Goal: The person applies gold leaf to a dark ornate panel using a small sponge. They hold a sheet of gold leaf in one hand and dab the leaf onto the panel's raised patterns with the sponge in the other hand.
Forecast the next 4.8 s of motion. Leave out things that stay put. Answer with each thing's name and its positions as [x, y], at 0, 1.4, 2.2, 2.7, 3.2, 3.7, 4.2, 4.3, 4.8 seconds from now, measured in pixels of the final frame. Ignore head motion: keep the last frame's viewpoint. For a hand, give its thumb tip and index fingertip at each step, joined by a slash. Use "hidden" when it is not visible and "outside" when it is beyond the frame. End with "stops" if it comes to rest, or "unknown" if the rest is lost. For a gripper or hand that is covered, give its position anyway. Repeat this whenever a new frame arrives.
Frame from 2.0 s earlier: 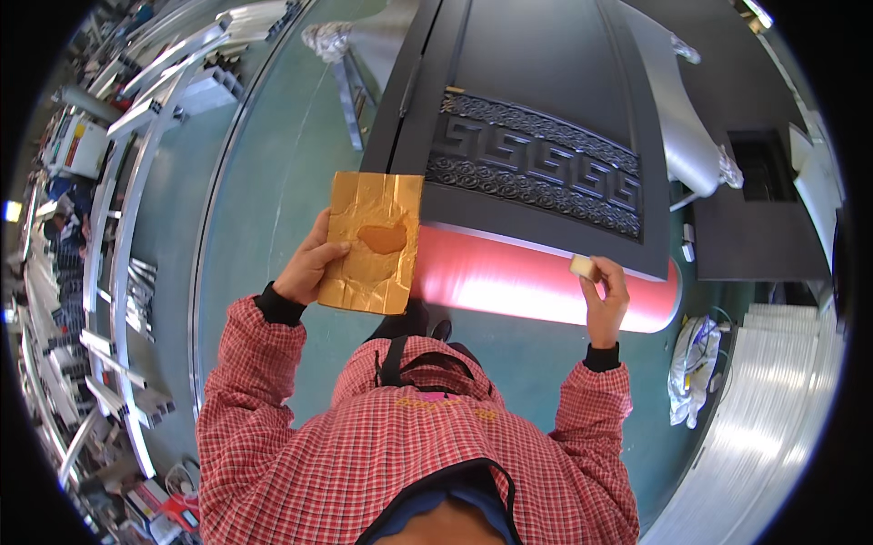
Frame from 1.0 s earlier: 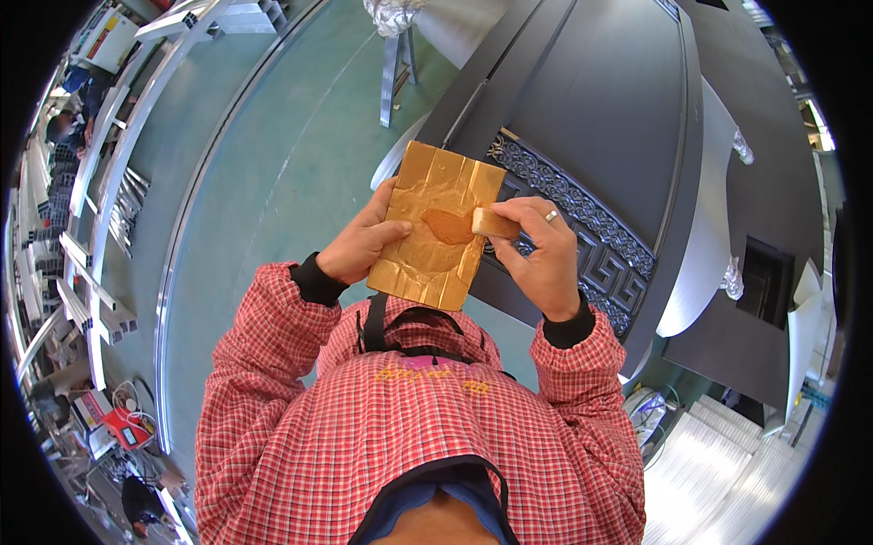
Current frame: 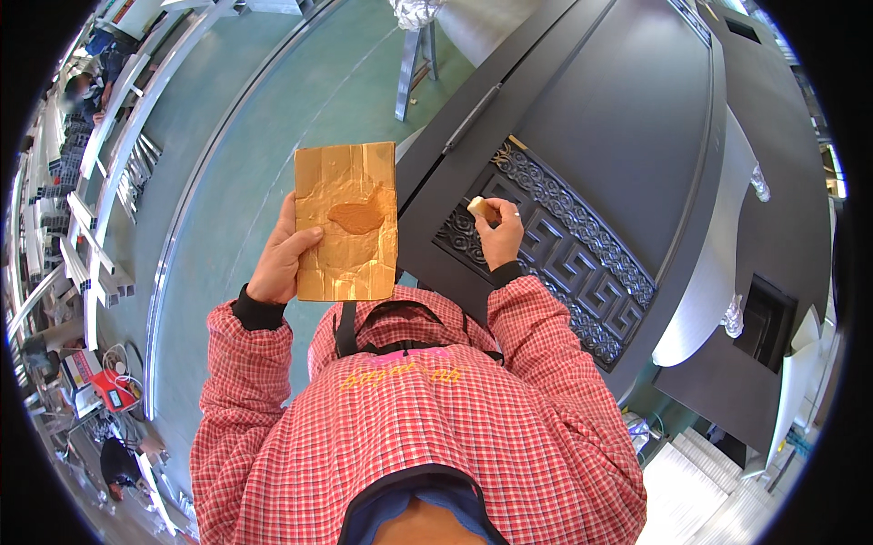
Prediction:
small yellow sponge: [482, 208] [478, 204] [463, 219] [459, 225] [465, 230] [463, 235] [465, 237] [457, 240] [458, 245]
left hand: [319, 230]/[314, 183] [303, 227]/[298, 183] stops
right hand: [478, 215]/[487, 205] [477, 209]/[485, 199] [460, 225]/[467, 214] [460, 229]/[465, 219] [462, 236]/[468, 225] [463, 242]/[466, 230] [464, 245]/[468, 231] [456, 246]/[460, 233] [458, 250]/[460, 239]

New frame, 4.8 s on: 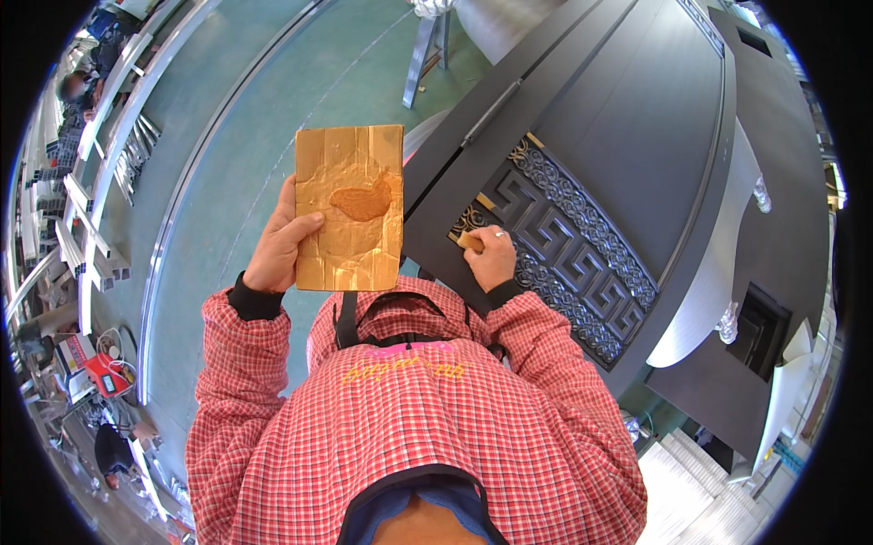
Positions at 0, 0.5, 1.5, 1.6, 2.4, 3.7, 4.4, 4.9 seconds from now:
gold-coated cardboard sheet: [349, 208] [349, 208] [398, 233] [402, 236] [416, 242] [334, 280] [355, 287] [388, 299]
small yellow sponge: [469, 241] [461, 237] [539, 251] [543, 246] [497, 254] [459, 228] [482, 253] [507, 273]
left hand: [319, 214]/[313, 168] [318, 214]/[314, 167] [365, 238]/[363, 185] [371, 240]/[368, 187] [386, 243]/[390, 188] [311, 299]/[292, 254] [333, 306]/[310, 259] [367, 320]/[343, 270]
right hand: [469, 246]/[472, 235] [463, 243]/[464, 233] [537, 263]/[544, 247] [542, 259]/[551, 242] [505, 265]/[503, 242] [468, 223]/[455, 222] [492, 246]/[480, 248] [514, 268]/[504, 270]

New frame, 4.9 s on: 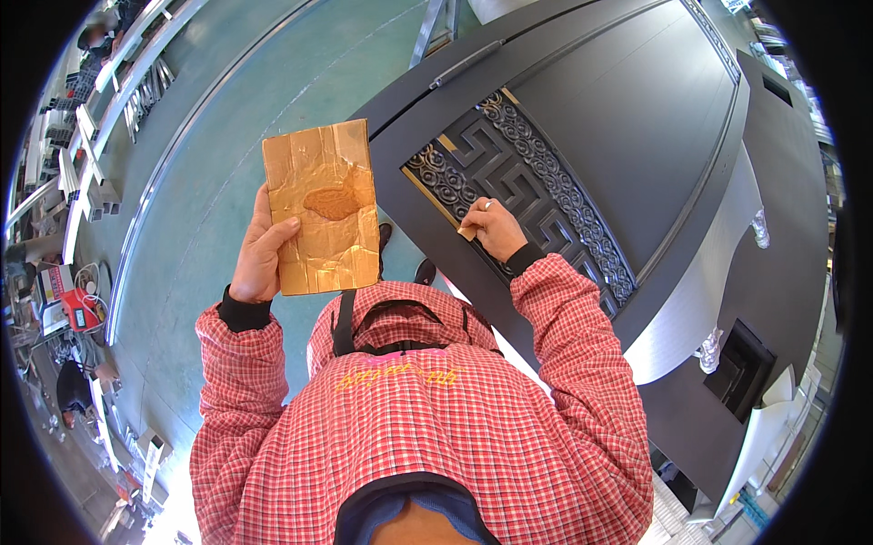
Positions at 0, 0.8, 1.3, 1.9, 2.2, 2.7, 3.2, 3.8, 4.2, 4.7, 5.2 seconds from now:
gold-coated cardboard sheet: [322, 207] [368, 243] [390, 258] [421, 318] [431, 332] [395, 353] [385, 363] [417, 373] [437, 379] [459, 387] [472, 398]
small yellow sponge: [468, 230] [501, 270] [525, 291] [468, 332] [472, 344] [485, 208] [468, 209] [501, 247] [528, 279] [544, 302] [562, 324]
left hand: [294, 221]/[286, 173] [341, 257]/[333, 203] [362, 269]/[359, 215] [393, 326]/[391, 268] [406, 343]/[396, 288] [376, 374]/[346, 334] [369, 388]/[339, 351] unknown
right hand: [477, 226]/[465, 226] [511, 266]/[499, 267] [534, 288]/[523, 287] [483, 339]/[467, 326] [490, 342]/[470, 339] [493, 208]/[483, 197] [473, 207]/[462, 203] [506, 245]/[497, 242] [529, 276]/[524, 276] [548, 299]/[540, 299] [566, 321]/[559, 321]

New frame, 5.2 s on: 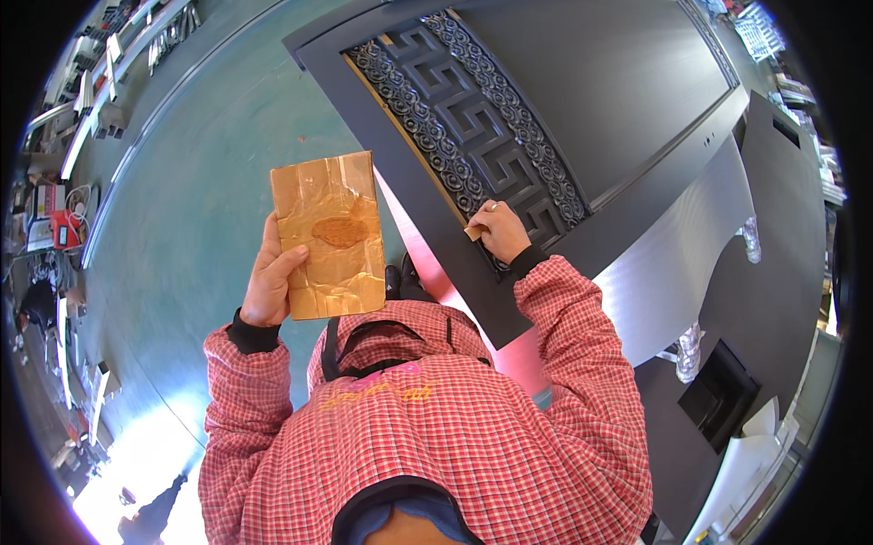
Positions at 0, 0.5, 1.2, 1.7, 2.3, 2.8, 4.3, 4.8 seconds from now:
gold-coated cardboard sheet: [329, 236] [367, 257] [434, 279] [381, 303] [379, 306] hidden [400, 275] [432, 203]
small yellow sponge: [475, 230] [500, 232] [503, 264] [491, 231] [489, 245] [501, 267] [522, 238] [503, 224]
left hand: [302, 248]/[293, 201] [337, 266]/[332, 214] [404, 292]/[387, 236] [359, 325]/[330, 282] [358, 329]/[329, 286] unknown
right hand: [480, 228]/[471, 226] [508, 242]/[502, 221] [517, 262]/[501, 253] [496, 235]/[488, 223] [493, 247]/[485, 241] [506, 268]/[497, 265] [525, 249]/[530, 229] [501, 238]/[516, 215]

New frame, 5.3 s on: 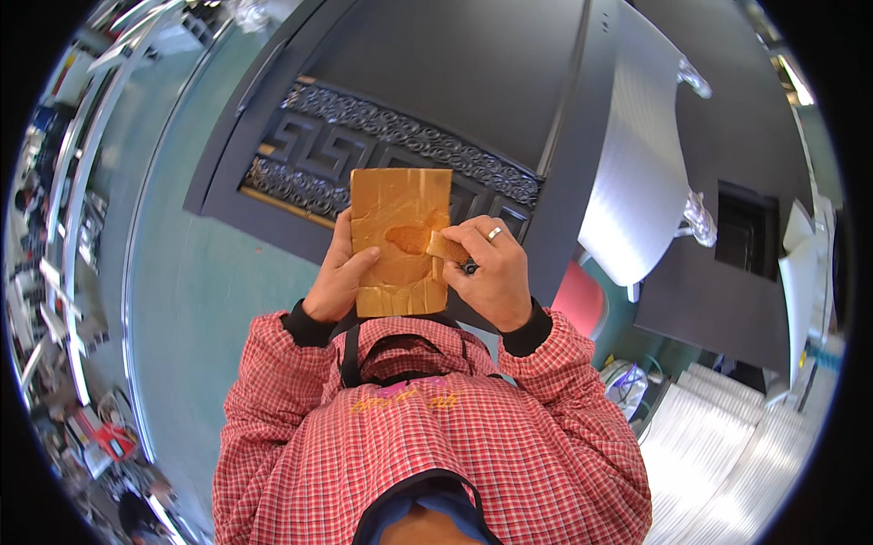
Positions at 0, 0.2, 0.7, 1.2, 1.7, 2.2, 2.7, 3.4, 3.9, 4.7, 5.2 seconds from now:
gold-coated cardboard sheet: [401, 241] [402, 213] [336, 130] [364, 119] [360, 129] [355, 212] [399, 305] [419, 404] [478, 413] [523, 403] [532, 400]
small yellow sponge: [446, 247] [455, 218] [506, 246] [518, 232] [543, 214] [605, 200] [601, 234] [498, 209] [495, 228] [487, 232] [487, 238]
left hand: [376, 252]/[365, 200] [378, 217]/[375, 172] [312, 127]/[319, 99] [340, 113]/[352, 90] [337, 124]/[346, 100] [338, 223]/[330, 191] [386, 329]/[358, 295] [423, 427]/[386, 419] [494, 434]/[460, 445] [540, 420]/[508, 437] [550, 413]/[520, 431]
right hand: [454, 257]/[450, 234] [462, 232]/[462, 207] [499, 247]/[515, 248] [516, 236]/[528, 233] [540, 221]/[554, 213] [605, 209]/[614, 195] [604, 242]/[608, 227] [503, 197]/[491, 209] [491, 214]/[490, 232] [483, 222]/[483, 236] [481, 228]/[483, 242]

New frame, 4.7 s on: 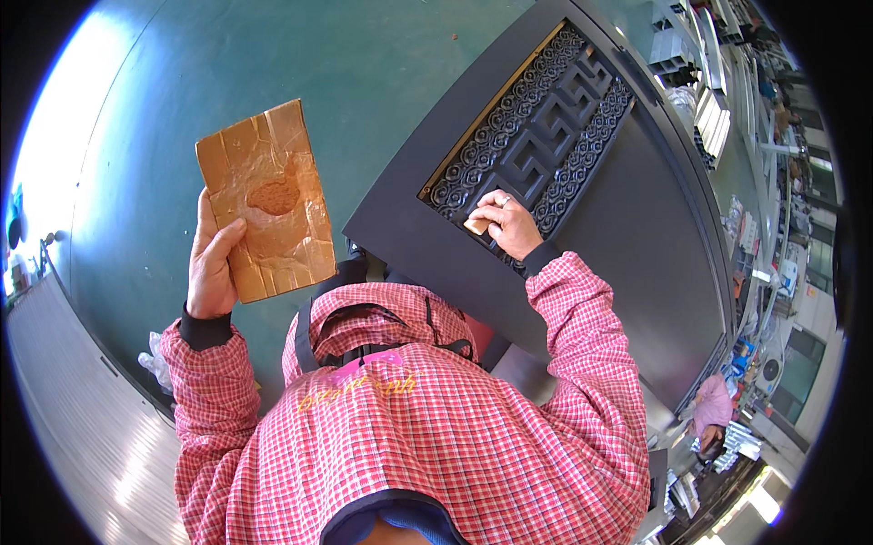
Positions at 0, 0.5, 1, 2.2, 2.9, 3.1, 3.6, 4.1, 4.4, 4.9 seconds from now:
gold-coated cardboard sheet: [267, 202] [270, 214] hidden [285, 215] [290, 209] [289, 210] [290, 211] [293, 214] [292, 214] [287, 222]
small yellow sponge: [477, 223] [470, 223] [471, 223] [490, 242] [497, 244] [508, 228] [501, 236] [520, 209] [508, 224] [451, 202]
left hand: [236, 219]/[223, 172] [244, 235]/[226, 191] unknown
right hand: [489, 222]/[475, 217] [481, 219]/[468, 215] [480, 220]/[467, 219] [501, 240]/[489, 238] [508, 240]/[499, 237] [515, 233]/[506, 228] [520, 232]/[506, 224] [530, 217]/[519, 208] [524, 223]/[512, 216] [461, 200]/[452, 197]

